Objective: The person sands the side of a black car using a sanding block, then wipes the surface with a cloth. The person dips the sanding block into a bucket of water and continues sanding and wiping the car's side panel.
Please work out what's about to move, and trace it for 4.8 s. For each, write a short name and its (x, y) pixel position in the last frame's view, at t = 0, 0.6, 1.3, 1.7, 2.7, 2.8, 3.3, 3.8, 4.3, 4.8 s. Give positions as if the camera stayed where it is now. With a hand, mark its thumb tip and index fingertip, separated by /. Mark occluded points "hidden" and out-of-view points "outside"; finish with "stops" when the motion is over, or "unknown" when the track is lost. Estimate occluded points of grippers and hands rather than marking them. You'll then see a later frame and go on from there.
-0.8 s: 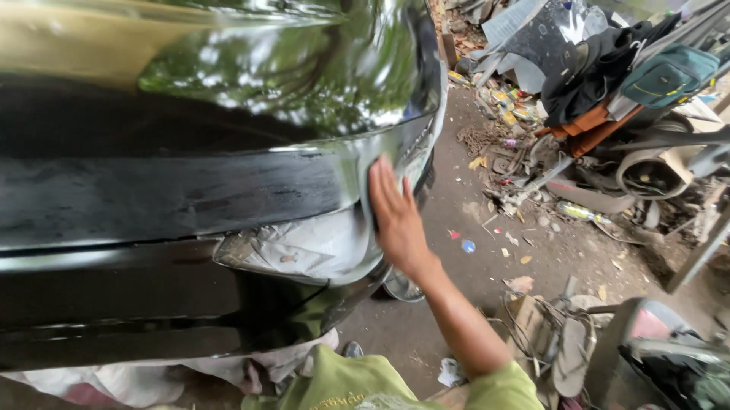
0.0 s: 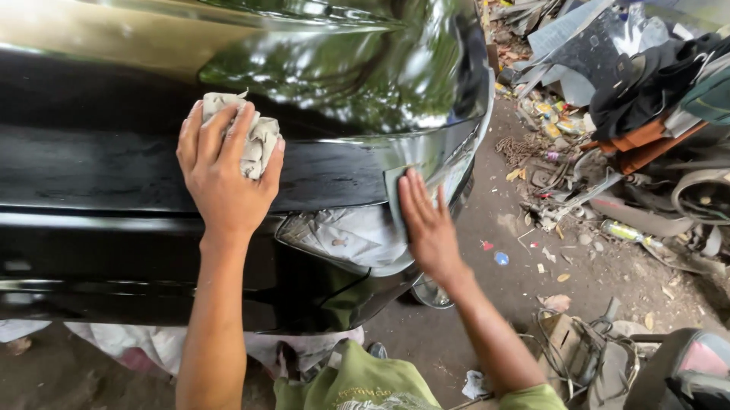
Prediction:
grey sanding block: (404, 205) (351, 223) (315, 220) (334, 183) (475, 147) (451, 160) (436, 181) (475, 142) (428, 181) (451, 155)
crumpled off-white cloth: (245, 133) (240, 128) (244, 133) (245, 133) (292, 151) (328, 142) (351, 140) stops
left hand: (277, 144)/(251, 110) (275, 138)/(246, 104) (279, 143)/(253, 109) (281, 149)/(255, 115) (310, 157)/(301, 125) (343, 153)/(338, 119) (370, 147)/(360, 118) (374, 148)/(364, 118) stops
right hand: (422, 210)/(413, 173) (380, 230)/(366, 192) (344, 233)/(329, 195) (372, 201)/(362, 162) (468, 160)/(474, 125) (453, 176)/(451, 140) (457, 182)/(448, 148) (470, 163)/(472, 128) (443, 189)/(438, 152) (457, 167)/(457, 130)

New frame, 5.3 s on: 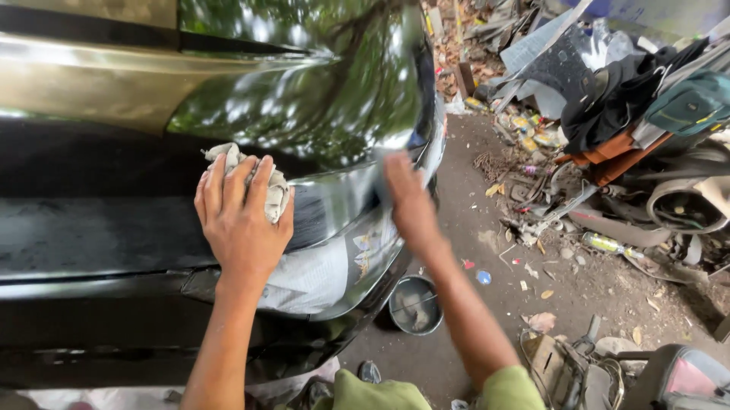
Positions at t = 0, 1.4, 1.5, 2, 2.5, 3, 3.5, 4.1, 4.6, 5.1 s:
grey sanding block: (391, 182) (399, 181) (396, 180) (362, 214) (407, 172) (408, 172) (348, 224) (386, 187) (464, 227) (514, 225)
crumpled off-white cloth: (255, 182) (255, 183) (255, 181) (255, 181) (256, 183) (257, 181) (257, 181) (258, 178) (285, 196) (391, 127)
left hand: (288, 187)/(269, 159) (289, 190)/(268, 162) (289, 190)/(268, 162) (291, 188)/(270, 160) (291, 191)/(271, 161) (291, 190)/(270, 161) (292, 189)/(271, 159) (293, 189)/(273, 158) (317, 198)/(275, 168) (406, 141)/(397, 113)
right hand: (396, 202)/(378, 163) (397, 200)/(396, 164) (393, 201)/(393, 164) (390, 215)/(378, 180) (407, 187)/(415, 146) (411, 196)/(412, 155) (381, 222)/(368, 188) (392, 211)/(386, 172) (473, 248)/(462, 213) (517, 238)/(510, 216)

